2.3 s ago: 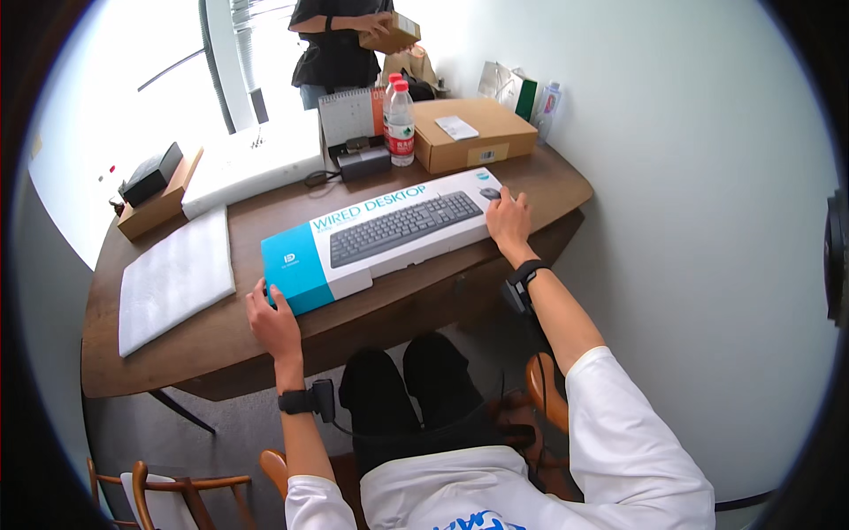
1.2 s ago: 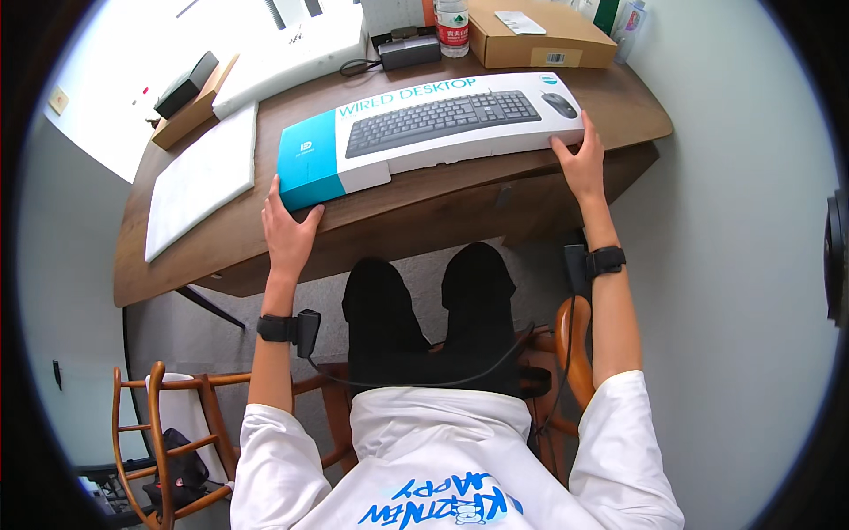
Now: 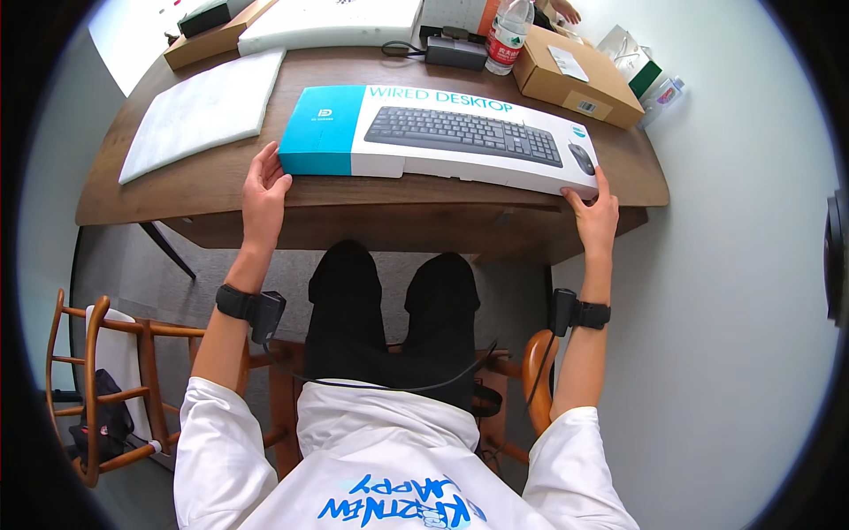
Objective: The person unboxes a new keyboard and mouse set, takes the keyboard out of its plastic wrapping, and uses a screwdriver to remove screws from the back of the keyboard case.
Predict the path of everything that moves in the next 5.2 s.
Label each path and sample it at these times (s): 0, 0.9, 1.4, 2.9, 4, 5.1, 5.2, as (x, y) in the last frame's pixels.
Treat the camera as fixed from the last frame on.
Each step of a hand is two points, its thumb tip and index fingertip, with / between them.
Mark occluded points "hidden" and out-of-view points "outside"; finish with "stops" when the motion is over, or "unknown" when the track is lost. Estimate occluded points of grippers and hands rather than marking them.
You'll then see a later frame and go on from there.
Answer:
white and teal keyboard box: (444, 136) (446, 137) (438, 139) (444, 145) (463, 135) (446, 133) (446, 135)
left hand: (286, 173)/(277, 141) (303, 185)/(280, 149) (296, 191)/(280, 151) (303, 225)/(289, 179) (305, 199)/(284, 153) (463, 155)/(478, 129) (465, 157)/(480, 131)
right hand: (562, 189)/(598, 167) (590, 192)/(606, 180) (597, 191)/(595, 196) (626, 200)/(615, 198) (617, 178)/(616, 171) (601, 180)/(601, 170) (602, 184)/(602, 173)

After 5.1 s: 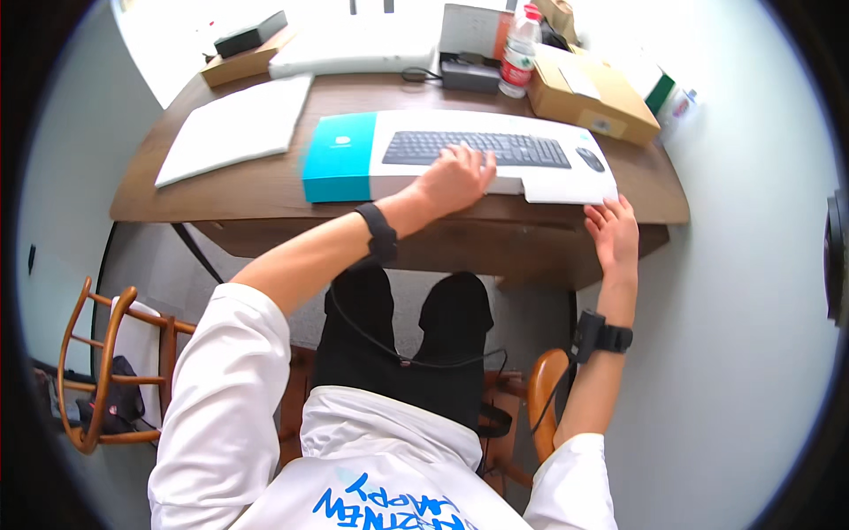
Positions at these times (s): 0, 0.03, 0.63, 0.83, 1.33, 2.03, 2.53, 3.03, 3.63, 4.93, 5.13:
white and teal keyboard box: (458, 154) (458, 155) (452, 156) (459, 140) (443, 116) (439, 115) (434, 116) (439, 112) (438, 115) (459, 159) (461, 159)
left hand: (473, 175)/(486, 150) (475, 176)/(488, 152) (485, 177)/(511, 154) (486, 146)/(504, 118) (473, 102)/(482, 84) (465, 116)/(487, 79) (458, 124)/(462, 100) (467, 82)/(451, 88) (467, 117)/(452, 96) (464, 119)/(473, 103) (460, 78)/(463, 60)
right hand: (609, 197)/(612, 188) (610, 201)/(613, 192) (545, 222)/(564, 189) (512, 218)/(511, 181) (486, 153)/(482, 107) (474, 128)/(478, 107) (481, 129)/(473, 105) (472, 113)/(465, 92) (475, 131)/(472, 128) (472, 197)/(474, 192) (472, 196)/(474, 192)

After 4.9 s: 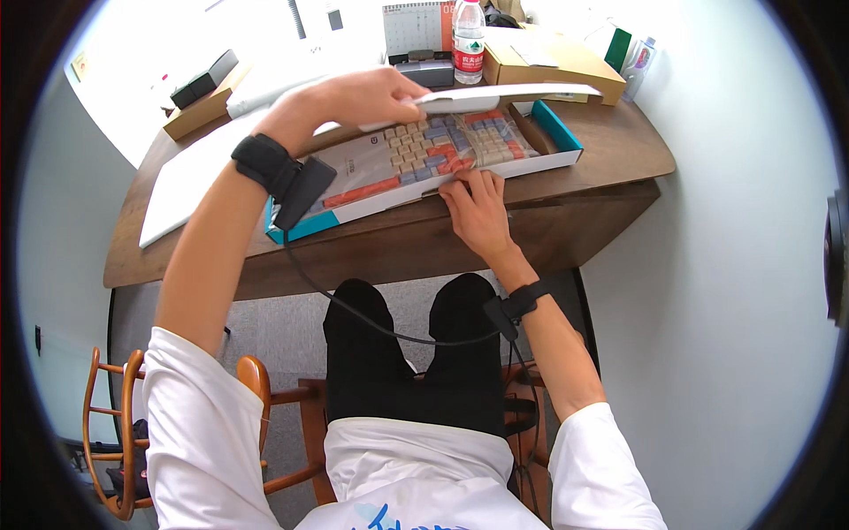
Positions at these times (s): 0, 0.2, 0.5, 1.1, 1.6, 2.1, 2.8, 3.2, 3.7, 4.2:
white and teal keyboard box: (424, 159) (427, 159) (424, 155) (424, 153) (433, 155) (434, 147) (401, 151) (373, 157) (405, 176) (399, 169)
cream, blue and orange keyboard: (405, 156) (405, 156) (405, 156) (405, 156) (405, 156) (411, 152) (401, 166) (387, 171) (395, 171) (406, 171)
clear plastic bag with leaflet: (365, 162) (365, 162) (365, 162) (365, 162) (365, 162) (368, 170) (375, 175) (371, 196) stops
left hand: (418, 115)/(426, 97) (407, 74)/(407, 55) (396, 54)/(397, 35) (380, 59)/(383, 30) (377, 99)/(382, 70) (415, 138)/(398, 114) (418, 155)/(392, 130) (425, 157)/(388, 137) (404, 164)/(401, 123) (403, 183)/(402, 139)
right hand: (448, 195)/(448, 190) (448, 194)/(448, 189) (447, 189)/(449, 185) (450, 185)/(452, 179) (454, 188)/(457, 185) (453, 187)/(458, 186) (444, 201)/(446, 192) (447, 214)/(446, 203) stops

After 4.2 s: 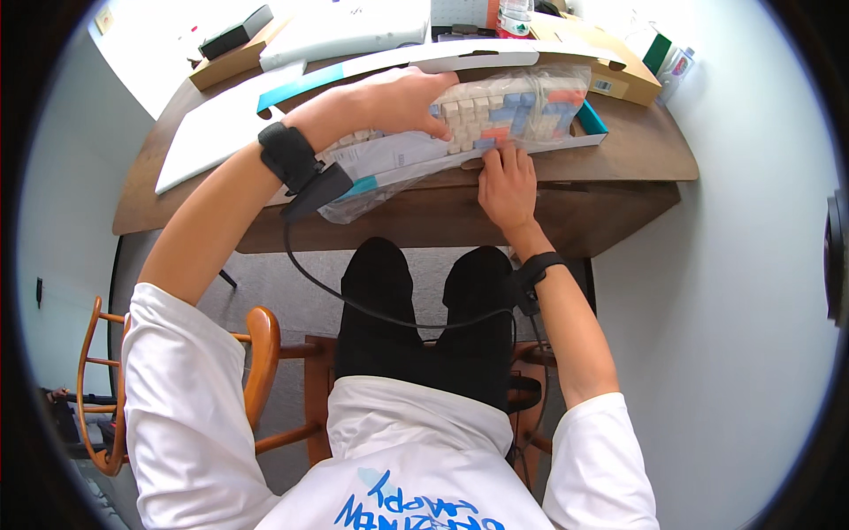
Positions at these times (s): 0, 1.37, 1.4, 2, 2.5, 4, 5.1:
white and teal keyboard box: (438, 126) (419, 123) stops
cream, blue and orange keyboard: (444, 129) (356, 152) (360, 154) (367, 189) (379, 223) (397, 208) (578, 135)
clear plastic bag with leaflet: (405, 150) (382, 192) (386, 194) (399, 256) (406, 287) (369, 274) (331, 261)
left hand: (446, 134)/(448, 95) (297, 155)/(317, 139) (298, 161)/(317, 145) (328, 233)/(331, 205) (330, 258)/(340, 228) (361, 281)/(357, 239) (315, 256)/(311, 246)
right hand: (484, 169)/(487, 160) (508, 178)/(500, 168) (517, 175)/(507, 166) (409, 221)/(406, 155) (383, 231)/(397, 213) (376, 219)/(401, 209) (664, 153)/(641, 116)

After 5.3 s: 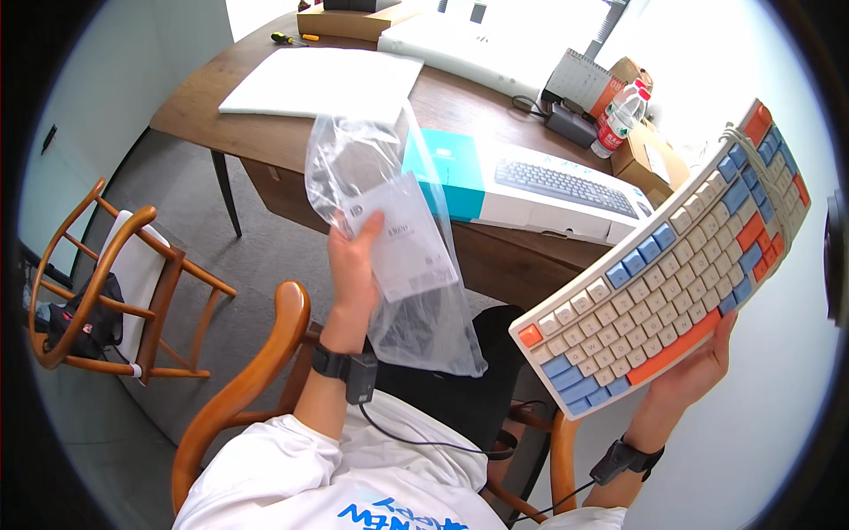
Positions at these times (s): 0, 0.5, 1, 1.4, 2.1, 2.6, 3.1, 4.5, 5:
white and teal keyboard box: (531, 189) (531, 189) (531, 189) (531, 189) (531, 189) (531, 189) (531, 189) (482, 109) (476, 109)
cream, blue and orange keyboard: (679, 276) (679, 281) (677, 292) (662, 304) (674, 333) (661, 343) (669, 325) (668, 331) (668, 320)
clear plastic bag with leaflet: (395, 238) (358, 50) (323, 53) (353, 61) outside (380, 13) (491, 28) stops
left hand: (383, 213)/(375, 198) (320, 7)/(303, 4) (286, 34)/(281, 43) (320, 42)/(318, 40) outside (382, 13)/(382, 21) (399, 10)/(376, 20) (324, 37)/outside (322, 61)/(335, 15)
right hand: (730, 315)/(718, 281) (718, 327)/(716, 298) (719, 334)/(718, 309) (701, 334)/(701, 320) (696, 368)/(700, 353) (685, 380)/(692, 367) (688, 363)/(692, 350) (695, 358)/(694, 354) (695, 346)/(693, 341)

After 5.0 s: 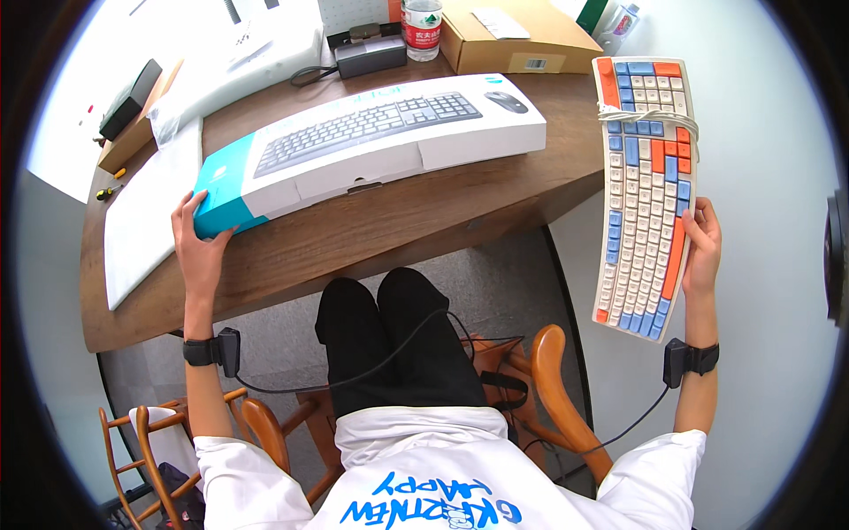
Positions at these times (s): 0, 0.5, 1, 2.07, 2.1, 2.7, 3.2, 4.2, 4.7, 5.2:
white and teal keyboard box: (365, 146) (322, 174) (218, 224) (340, 178) (346, 177) (421, 182) (416, 189) (422, 176) (423, 181) (423, 189)
cream, blue and orange keyboard: (647, 199) (623, 146) (475, 129) (572, 155) stops
small white accessory: hidden hidden hidden hidden hidden hidden hidden (581, 97) (593, 132) hidden
left hand: (230, 227)/(204, 192) (139, 316)/(99, 286) (153, 399)/(122, 392) (232, 348)/(194, 337) (235, 347)/(197, 334) (285, 307)/(252, 285) (265, 288)/(237, 269) (271, 294)/(248, 277) (281, 291)/(252, 272) (279, 297)/(238, 274)
right hand: (685, 209)/(682, 203) (657, 137)/(652, 136) (490, 95)/(485, 96) (495, 115)/(488, 106) (503, 114)/(496, 105) (594, 111)/(581, 96) (557, 121)/(560, 122) (579, 101)/(574, 102) (598, 124)/(600, 124) (565, 146)/(563, 102)

